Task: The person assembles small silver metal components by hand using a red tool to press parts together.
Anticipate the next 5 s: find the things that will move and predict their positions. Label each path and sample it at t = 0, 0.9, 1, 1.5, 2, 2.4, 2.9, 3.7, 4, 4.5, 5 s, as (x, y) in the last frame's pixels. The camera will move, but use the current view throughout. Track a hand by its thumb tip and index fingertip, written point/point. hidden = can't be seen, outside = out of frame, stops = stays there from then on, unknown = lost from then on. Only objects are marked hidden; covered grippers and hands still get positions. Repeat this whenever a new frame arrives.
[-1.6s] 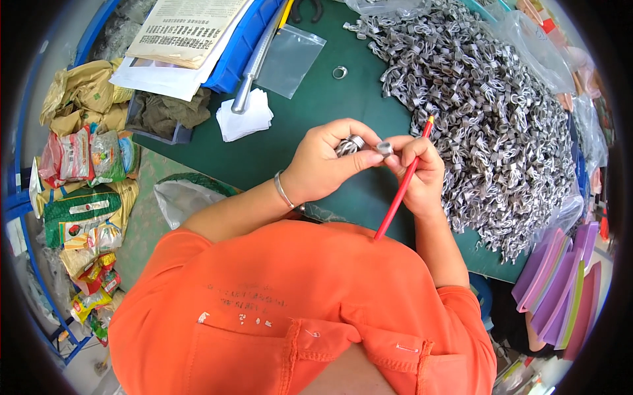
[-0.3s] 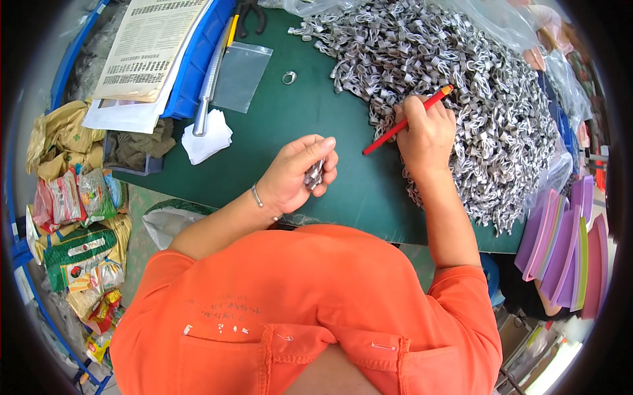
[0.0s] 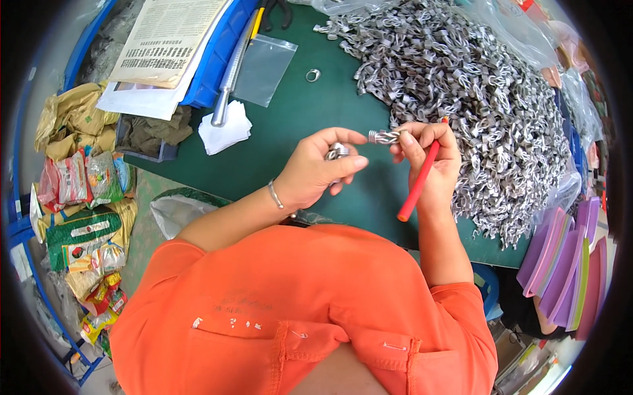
red pencil with yellow tip: (424, 170) (403, 195) (399, 194) (444, 189) (443, 199) (444, 202) (426, 206) (470, 206) (437, 155) (418, 151) (420, 192)
bunch of silver metal components: (337, 153) (337, 170) (336, 172) (334, 175) (335, 176) (334, 178) (334, 179) (332, 7) (346, 64) (352, 131) (343, 146)
silver openwork metal component: (384, 137) (373, 161) (367, 161) (361, 148) (366, 151) (364, 155) (362, 157) outside hidden hidden hidden
silver openwork metal component: hidden hidden hidden hidden hidden hidden hidden hidden hidden (387, 115) (371, 150)
left hand: (359, 156)/(360, 147) (358, 155)/(367, 151) (356, 153)/(366, 154) (356, 151)/(355, 162) (357, 155)/(355, 167) (357, 158)/(353, 169) (356, 161)/(354, 171) outside (365, 39)/(360, 43) (373, 124)/(379, 121) (367, 149)/(370, 132)
right hand: (407, 134)/(422, 141) (375, 170)/(409, 175) (374, 168)/(404, 175) (418, 152)/(418, 136) (402, 163)/(407, 172) (402, 164)/(407, 173) (384, 160)/(393, 168) (445, 166)/(441, 169) (439, 125)/(450, 123) (402, 126)/(423, 128) (393, 152)/(409, 152)

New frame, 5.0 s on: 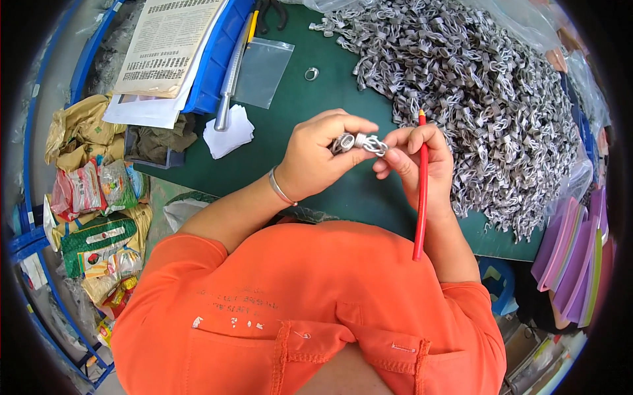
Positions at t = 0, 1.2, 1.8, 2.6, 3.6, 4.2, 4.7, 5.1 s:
red pencil with yellow tip: (423, 186) (424, 207) (415, 137) (382, 187) (411, 188) (429, 199) (401, 209) (403, 154)
bunch of silver metal components: (343, 143) (352, 153) (194, 232) hidden hidden hidden hidden hidden
silver openwork metal component: (372, 145) (397, 162) hidden hidden hidden hidden hidden hidden
silver openwork metal component: hidden hidden hidden (343, 161) (365, 159) (349, 172) (335, 184) (330, 168)
silver openwork metal component: hidden hidden hidden hidden (416, 154) (388, 164) (366, 166) (343, 147)
left hand: (368, 145)/(369, 127) (377, 157)/(384, 150) (201, 228)/(203, 231) (250, 189)/(250, 190) (352, 147)/(358, 141) (354, 155)/(363, 159) (355, 149)/(372, 148) (332, 129)/(357, 125)
right hand: (394, 147)/(411, 145) (395, 173)/(437, 185) (415, 123)/(418, 123) (360, 162)/(380, 158) (411, 168)/(422, 172) (406, 166)/(424, 171) (373, 186)/(400, 197) (401, 139)/(413, 142)

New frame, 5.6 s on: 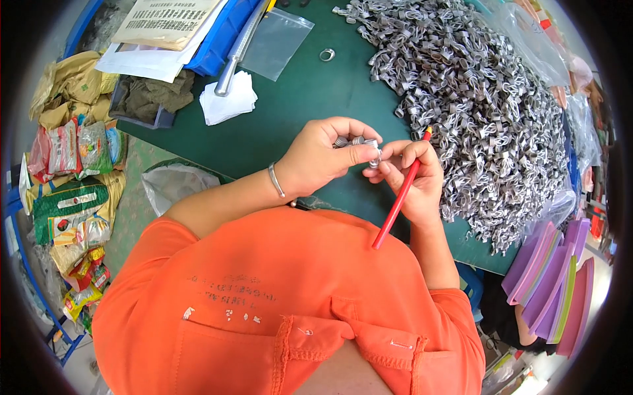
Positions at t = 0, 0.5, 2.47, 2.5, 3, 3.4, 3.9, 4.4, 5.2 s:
red pencil with yellow tip: (404, 190) (410, 191) (417, 129) (418, 128) (412, 173) (411, 175) (407, 177) (453, 185) (411, 157)
bunch of silver metal components: (345, 143) (346, 145) (326, 144) (328, 143) (336, 134) (331, 142) (340, 154) (337, 142) (337, 144)
left hand: (373, 149)/(376, 141) (365, 148)/(373, 140) (349, 131)/(347, 134) (350, 133)/(348, 134) (360, 142)/(362, 139) (355, 152)/(360, 135) (360, 150)/(361, 153) (357, 144)/(362, 145) (348, 128)/(356, 122)
right hand: (386, 163)/(405, 160) (382, 168)/(412, 176) (416, 123)/(428, 123) (416, 123)/(428, 123) (394, 148)/(416, 154) (389, 159)/(419, 158) (393, 153)/(413, 155) (447, 152)/(437, 128) (387, 138)/(405, 135)

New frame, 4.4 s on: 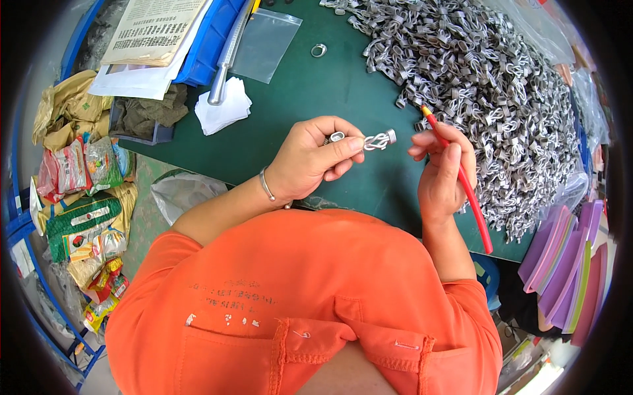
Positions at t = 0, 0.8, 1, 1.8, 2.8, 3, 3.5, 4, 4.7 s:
red pencil with yellow tip: (461, 178) (415, 150) (413, 96) (423, 163) (399, 113) (409, 126) (413, 167) (413, 173) (420, 73)
bunch of silver metal components: (336, 141) (337, 143) (325, 142) (333, 135) (184, 214) (198, 207) hidden hidden hidden
silver openwork metal component: hidden hidden hidden hidden hidden (384, 116) (359, 150) (371, 143) hidden
left hand: (357, 141)/(362, 142) (347, 125)/(355, 118) (341, 127)/(345, 122) (359, 148)/(360, 135) (188, 211)/(195, 206) (202, 194)/(205, 194) (251, 205)/(256, 196) (350, 150)/(354, 137) (355, 130)/(356, 134)
right hand: (452, 143)/(439, 118) (388, 131)/(407, 127) (413, 95)/(418, 91) (393, 141)/(411, 142) (398, 105)/(404, 103) (389, 114)/(403, 113) (379, 153)/(405, 147) (387, 155)/(412, 156) (421, 75)/(422, 71)

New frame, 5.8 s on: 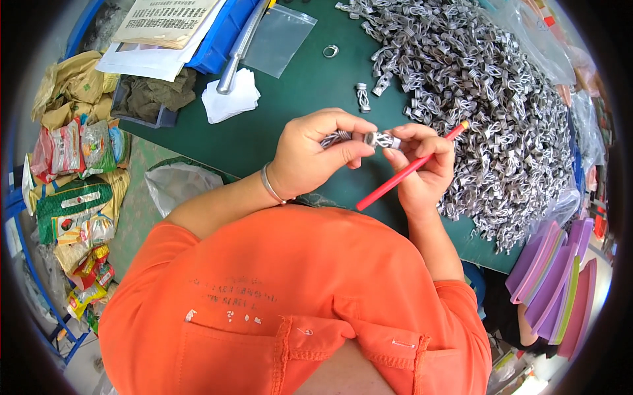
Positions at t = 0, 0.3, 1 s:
red pencil with yellow tip: (412, 167) (410, 180) (403, 158)
silver openwork metal component: (335, 139) (329, 149) (322, 126)
silver openwork metal component: (383, 140) (358, 148) hidden
silver openwork metal component: (363, 98) (363, 98) (361, 130)
left hand: (365, 149)/(372, 131) (345, 126)/(362, 124) (346, 133)/(353, 119)
right hand: (388, 152)/(420, 150) (377, 151)/(408, 158) (379, 132)/(395, 137)

